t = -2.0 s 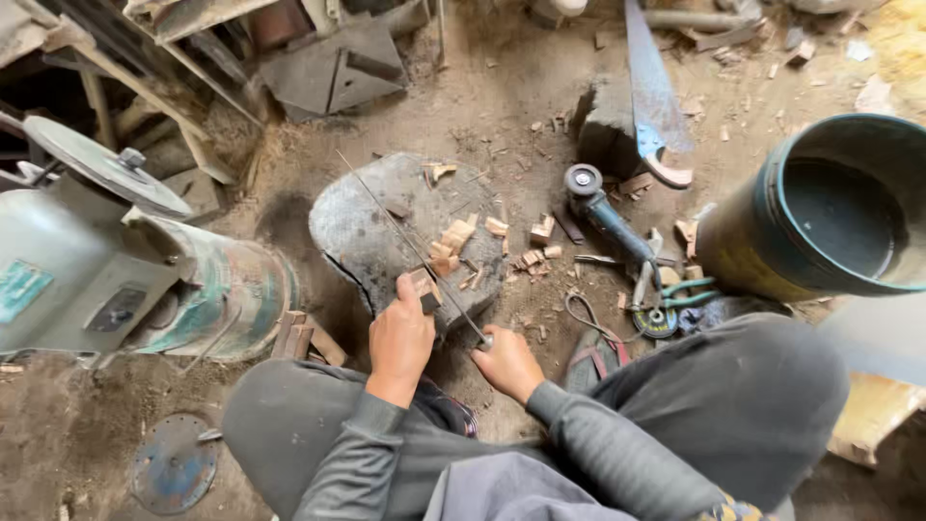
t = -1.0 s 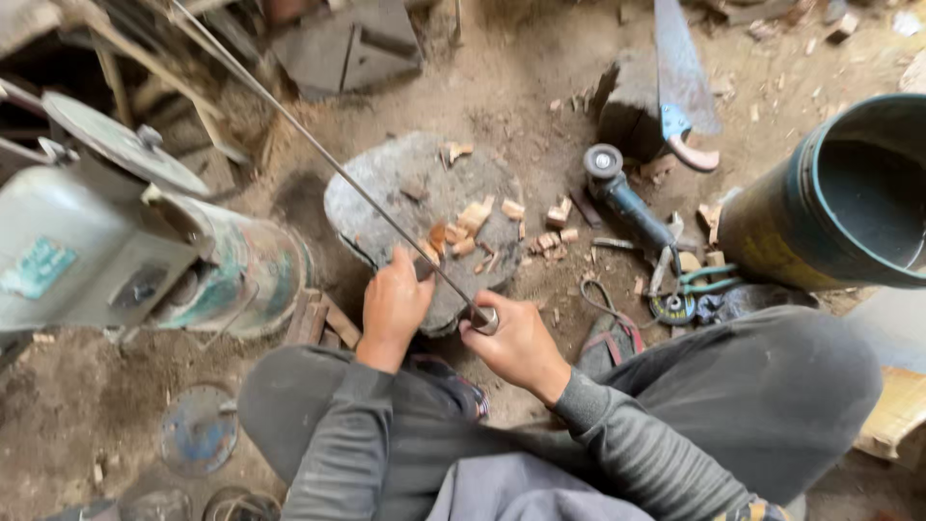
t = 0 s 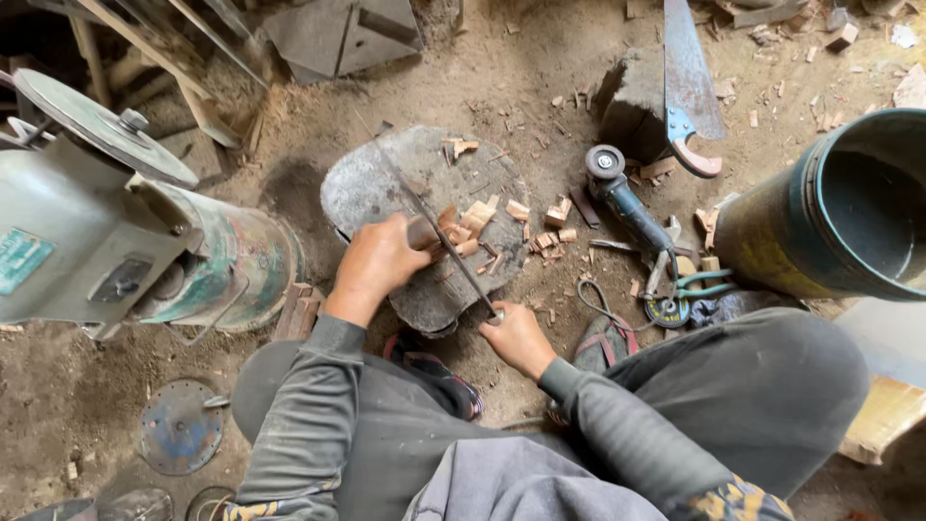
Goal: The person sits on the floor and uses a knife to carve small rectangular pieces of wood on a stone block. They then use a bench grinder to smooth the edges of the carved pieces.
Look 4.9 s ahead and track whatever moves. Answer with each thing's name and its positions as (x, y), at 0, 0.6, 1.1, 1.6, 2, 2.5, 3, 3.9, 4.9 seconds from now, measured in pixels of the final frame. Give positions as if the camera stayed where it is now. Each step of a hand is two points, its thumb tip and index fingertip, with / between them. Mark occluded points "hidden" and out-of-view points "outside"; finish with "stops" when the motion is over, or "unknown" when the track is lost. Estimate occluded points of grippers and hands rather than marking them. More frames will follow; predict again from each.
long knife with wooden handle: (446, 243) (426, 183) (414, 186) (399, 192) (410, 250) (441, 241) (443, 261) (409, 216) (563, 260)
carved wood piece: (427, 232) (423, 251) (415, 244) (413, 247) (404, 264) (415, 236) (413, 254) (416, 258) (418, 273)
left hand: (425, 256)/(401, 238) (416, 260)/(396, 247) (416, 265)/(394, 250) (414, 271)/(393, 254) (412, 268)/(396, 245) (420, 267)/(396, 252) (414, 264)/(390, 250) (417, 274)/(396, 256) (411, 268)/(386, 240)
right hand: (479, 323)/(488, 306) (481, 324)/(492, 327) (485, 332)/(496, 331) (478, 341)/(490, 339) (481, 351)/(489, 326) (483, 343)/(487, 344) (490, 336)/(495, 334) (489, 337)/(500, 334) (550, 279)/(562, 262)

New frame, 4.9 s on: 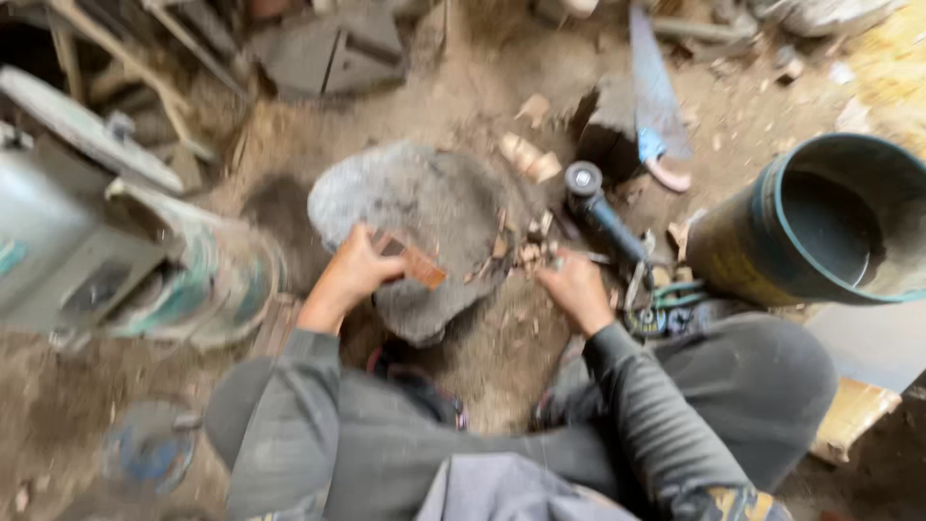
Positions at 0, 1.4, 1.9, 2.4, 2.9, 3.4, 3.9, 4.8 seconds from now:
long knife with wooden handle: (551, 249) (399, 237) (395, 239) (408, 186) (375, 191) (423, 247) (403, 250) (388, 212)
carved wood piece: (409, 259) (383, 240) (383, 242) (392, 241) (387, 248) (393, 238) (384, 249) (391, 248)
left hand: (403, 254)/(377, 226) (352, 217)/(361, 216) (357, 230)/(365, 229) (360, 235)/(367, 234) (355, 229)/(364, 227) stops
right hand: (538, 267)/(550, 252) (453, 332)/(459, 326) (442, 324)/(451, 321) (453, 309)/(468, 318) (449, 324)/(450, 311) (447, 334)/(458, 335) (449, 333)/(451, 330) (452, 329)/(455, 326)

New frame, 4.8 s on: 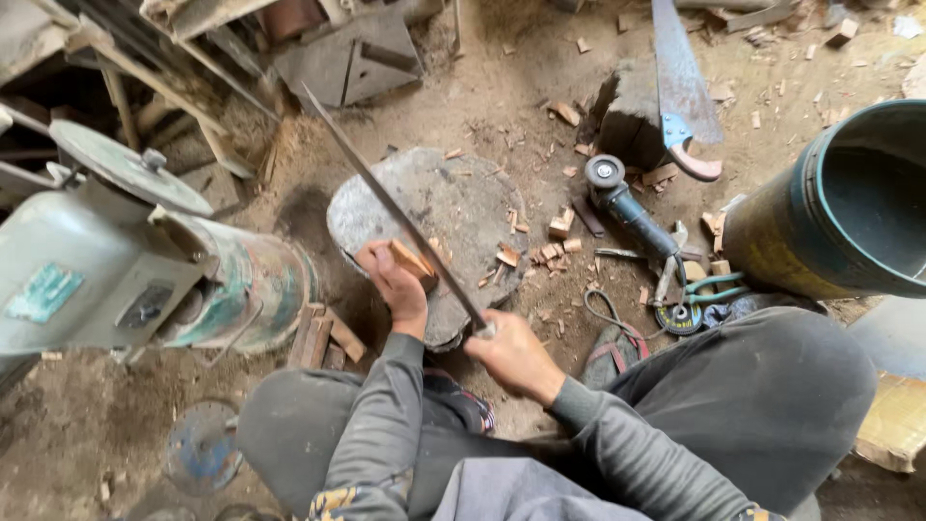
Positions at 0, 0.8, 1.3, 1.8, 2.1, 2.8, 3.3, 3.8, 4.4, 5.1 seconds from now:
long knife with wooden handle: (408, 227) (403, 189) (427, 258) (433, 258) (397, 201) (426, 182) (414, 187) (387, 205) (398, 200) (447, 273)
carved wood piece: (412, 262) (411, 258) (403, 258) (407, 247) (414, 264) (415, 269) (413, 249) (414, 259) (410, 260) (368, 267)
left hand: (379, 243)/(385, 240) (381, 249)/(387, 245) (376, 251)/(381, 249) (381, 246)/(388, 244) (381, 245)/(389, 242) (381, 251)/(390, 246) (377, 249)/(391, 246) (377, 256)/(391, 252) (378, 257)/(387, 255) (301, 246)/(340, 233)
right hand: (476, 343)/(479, 340) (467, 331)/(482, 333) (475, 353)/(478, 351) (473, 346)/(481, 352) (475, 338)/(473, 329) (480, 328)/(494, 331) (473, 338)/(487, 340) (476, 356)/(479, 337) (478, 340)/(485, 334) (499, 356)/(505, 358)

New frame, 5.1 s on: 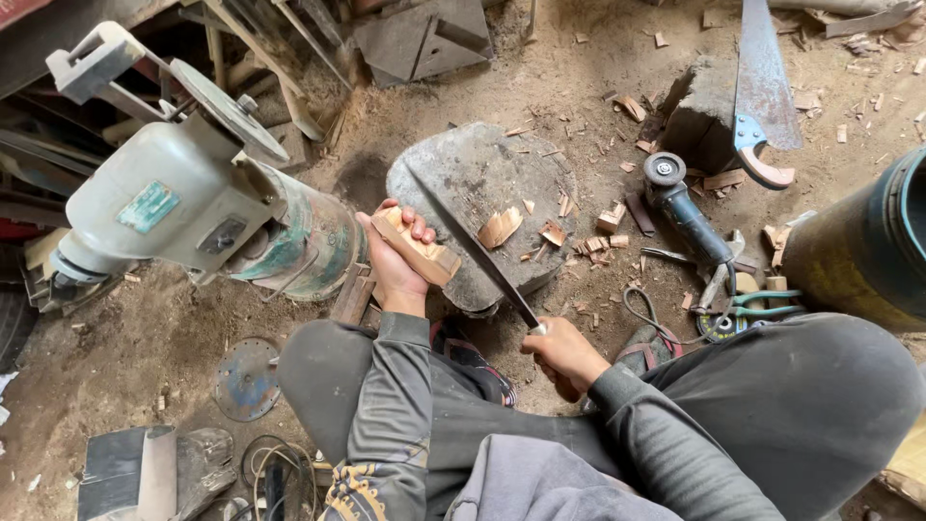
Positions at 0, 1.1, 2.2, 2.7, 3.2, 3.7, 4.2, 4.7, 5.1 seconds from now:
long knife with wooden handle: (485, 263) (491, 275) (488, 211) (508, 217) (508, 217) (489, 181) (511, 151) (589, 113) (610, 118)
carved wood piece: (415, 246) (390, 313) (432, 300) stops
rectangular brown wood block: (357, 298) hidden (376, 309) (446, 288) (559, 204) (509, 297) (546, 270) (611, 211) (626, 192)
large gray chopping block: (480, 210) (480, 210) (480, 210) (480, 210) (480, 210) (463, 225) (504, 203) (589, 155) (593, 154)
left hand: (355, 222)/(391, 214) (374, 276)/(374, 275) (379, 309)/(384, 315) (437, 299)/(442, 308) (401, 278)/(409, 274) (421, 277)/(439, 269) (463, 265)/(472, 259) (615, 252)/(598, 244) (430, 260)/(432, 258)
right hand: (524, 351)/(530, 354) (509, 340)/(524, 343) (500, 286)/(519, 256) (438, 272)/(455, 270) (547, 186)/(577, 189) (515, 311)/(526, 285) (549, 283)/(563, 260) (611, 220)/(628, 200) (626, 178)/(629, 175)

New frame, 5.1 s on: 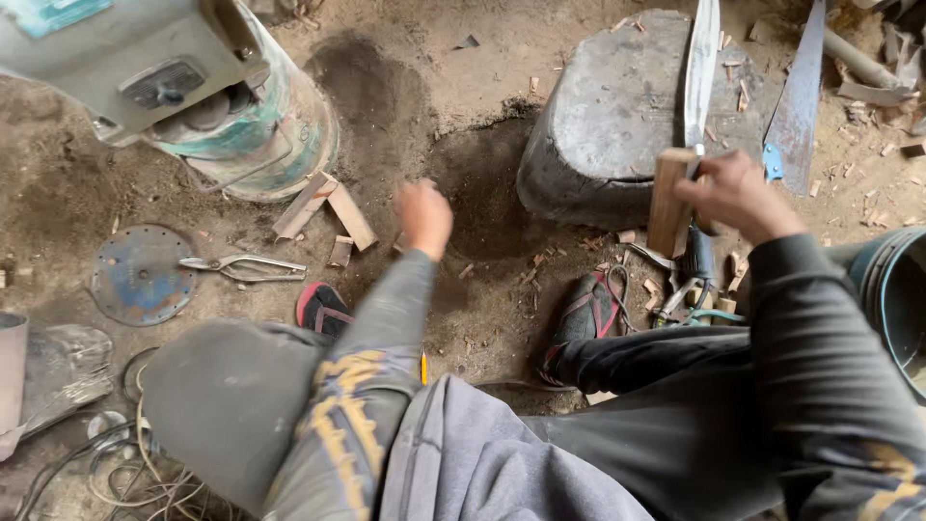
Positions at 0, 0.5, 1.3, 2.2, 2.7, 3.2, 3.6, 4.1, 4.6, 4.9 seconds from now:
rectangular brown wood block: (671, 201) (662, 195) (654, 168) stops
bench grinder on bucket base: (159, 72) (180, 99) (183, 92) (278, 193) (289, 195) (289, 195) (289, 195) (268, 174) (276, 183) (284, 195)
left hand: (429, 194)/(432, 191) (297, 191)/(278, 181) (337, 152)/(327, 167) (394, 273)/(384, 286) outside outside outside outside (83, 252)/(106, 197) (56, 193)/(89, 131)
right hand: (685, 189)/(684, 184) (666, 155)/(723, 142) (583, 195)/(607, 160) (530, 291)/(555, 268) (404, 337)/(426, 322) (410, 314)/(427, 301) (410, 280)/(415, 289) (388, 240)/(378, 266) (397, 208)/(408, 231) (398, 242)/(397, 270)

